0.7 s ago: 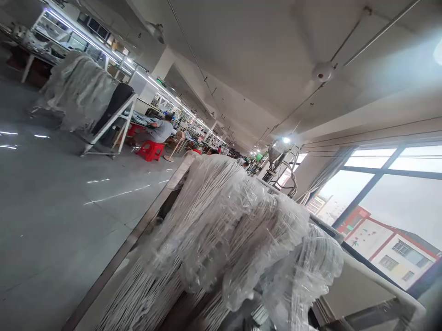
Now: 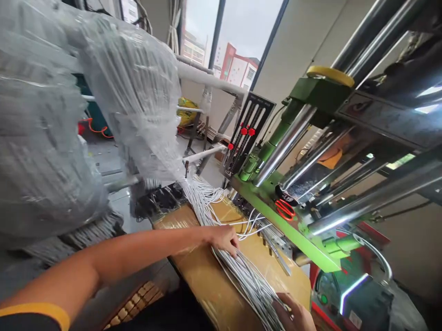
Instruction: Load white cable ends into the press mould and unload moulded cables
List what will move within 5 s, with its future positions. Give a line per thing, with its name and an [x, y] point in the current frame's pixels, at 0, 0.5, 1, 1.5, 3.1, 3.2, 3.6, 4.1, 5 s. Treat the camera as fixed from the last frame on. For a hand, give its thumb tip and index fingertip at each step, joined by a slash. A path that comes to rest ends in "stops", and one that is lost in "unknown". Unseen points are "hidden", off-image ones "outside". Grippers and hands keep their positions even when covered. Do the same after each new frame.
metal connector holder bar: [276, 255] [276, 255] [276, 255] [276, 255] [260, 262] stops
small bunch of white cables: [236, 255] [238, 246] [227, 261] [227, 282] [223, 282] [224, 281] [225, 278] [224, 279] [227, 264]
left hand: [234, 259]/[233, 258] [239, 248]/[238, 251] [228, 267]/[221, 274] [238, 284]/[233, 298] [241, 283]/[258, 293] [242, 282]/[257, 292] [246, 282]/[256, 292] [242, 282]/[256, 291] [254, 263]/[259, 267]
right hand: [274, 300]/[272, 299] [250, 253]/[246, 264] [261, 292]/[260, 300] [278, 285]/[269, 273] [260, 283]/[261, 266] [261, 283]/[261, 265] [260, 285]/[263, 264] [259, 285]/[261, 265] [255, 278]/[260, 264]

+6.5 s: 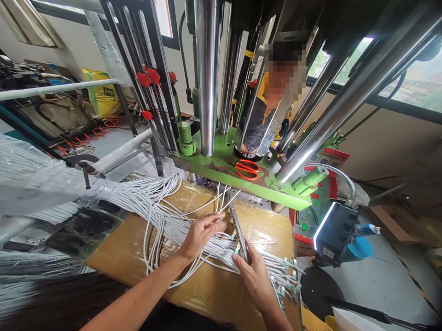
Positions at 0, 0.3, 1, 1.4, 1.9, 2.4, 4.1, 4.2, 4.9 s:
small bunch of white cables: [217, 205] [217, 205] [217, 205] [217, 205] [217, 205] [217, 205] [219, 193] [219, 193] [212, 189]
small bunch of white cables: [195, 257] [196, 255] [197, 254] [195, 251] [197, 245] [200, 248] [213, 248] stops
left hand: [223, 223]/[225, 217] [219, 218]/[222, 211] [226, 228]/[232, 228] [221, 230]/[224, 210] [217, 210]/[217, 203] [230, 222]/[234, 224] [225, 198]/[226, 189] stops
right hand: [234, 252]/[236, 232] [234, 253]/[238, 232] [234, 251]/[237, 232] [233, 252]/[238, 233] [245, 259]/[246, 237] [244, 259]/[244, 238] unknown

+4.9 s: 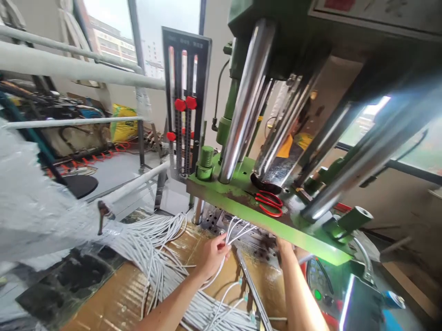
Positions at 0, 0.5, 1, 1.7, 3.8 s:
metal connector holder bar: hidden [251, 245] [258, 277] [268, 274] [270, 278]
small bunch of white cables: [227, 243] [229, 261] [243, 325] [164, 290] hidden
small bunch of white cables: [221, 305] [221, 305] [221, 305] [221, 305] [231, 247]
left hand: [235, 246]/[232, 235] [225, 256]/[225, 260] [234, 299]/[225, 306] [175, 247]/[180, 248] [246, 221]/[242, 213]

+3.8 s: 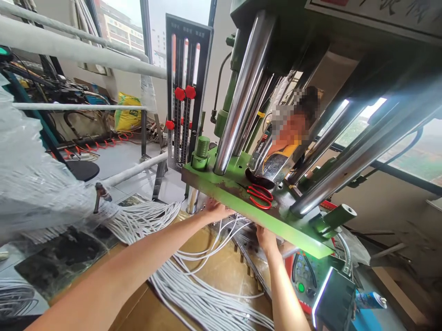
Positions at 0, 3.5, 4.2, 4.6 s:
small bunch of white cables: [220, 238] [209, 256] stops
left hand: [237, 214]/[234, 207] outside [212, 298]/[213, 301] [220, 291]/[216, 299]

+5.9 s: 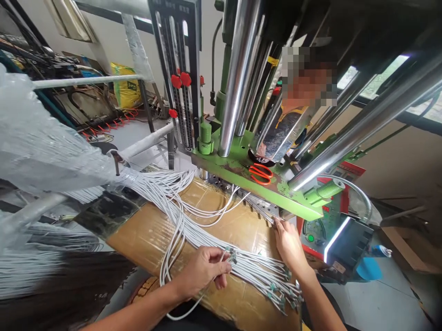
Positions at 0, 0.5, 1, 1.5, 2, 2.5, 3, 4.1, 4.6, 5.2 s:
metal connector holder bar: [262, 212] [249, 231] [255, 232] [256, 236] [255, 235] stops
small bunch of white cables: [207, 273] [204, 278] [202, 278] [203, 269] [205, 269] [205, 269] [202, 260] [203, 257] [204, 254] [206, 251]
left hand: [236, 265]/[227, 272] [233, 266]/[243, 271] [237, 271]/[249, 274] [239, 246]/[240, 255] [237, 249]/[249, 253] [238, 251]/[248, 252] [240, 235]/[241, 236] [237, 230]/[242, 223] [238, 223]/[242, 225] [238, 225]/[243, 225]
right hand: [281, 228]/[275, 217] [252, 259]/[251, 243] [250, 263]/[249, 241] [244, 264]/[248, 244] stops

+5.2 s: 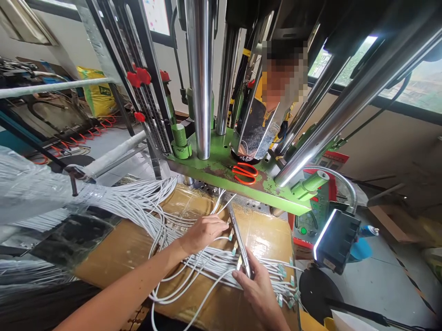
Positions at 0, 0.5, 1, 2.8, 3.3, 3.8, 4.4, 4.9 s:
metal connector holder bar: hidden hidden hidden hidden [239, 190] [256, 217] [258, 226] [252, 218]
small bunch of white cables: [216, 207] [216, 207] [216, 207] [211, 192] [201, 182] [229, 224] [227, 242] [141, 229]
small bunch of white cables: [197, 261] [197, 259] [198, 259] [213, 252] stops
left hand: [226, 230]/[231, 230] [226, 230]/[231, 230] [225, 226]/[233, 227] [222, 193]/[223, 194] [211, 184]/[215, 187] [233, 222]/[225, 234] [232, 234]/[228, 245] [157, 206]/[159, 201]
right hand: [234, 270]/[239, 246] [234, 270]/[237, 247] [235, 271]/[238, 245] [264, 190]/[256, 191] [251, 192]/[255, 198] [279, 236]/[274, 250] [277, 242]/[275, 259] [262, 247]/[264, 242]

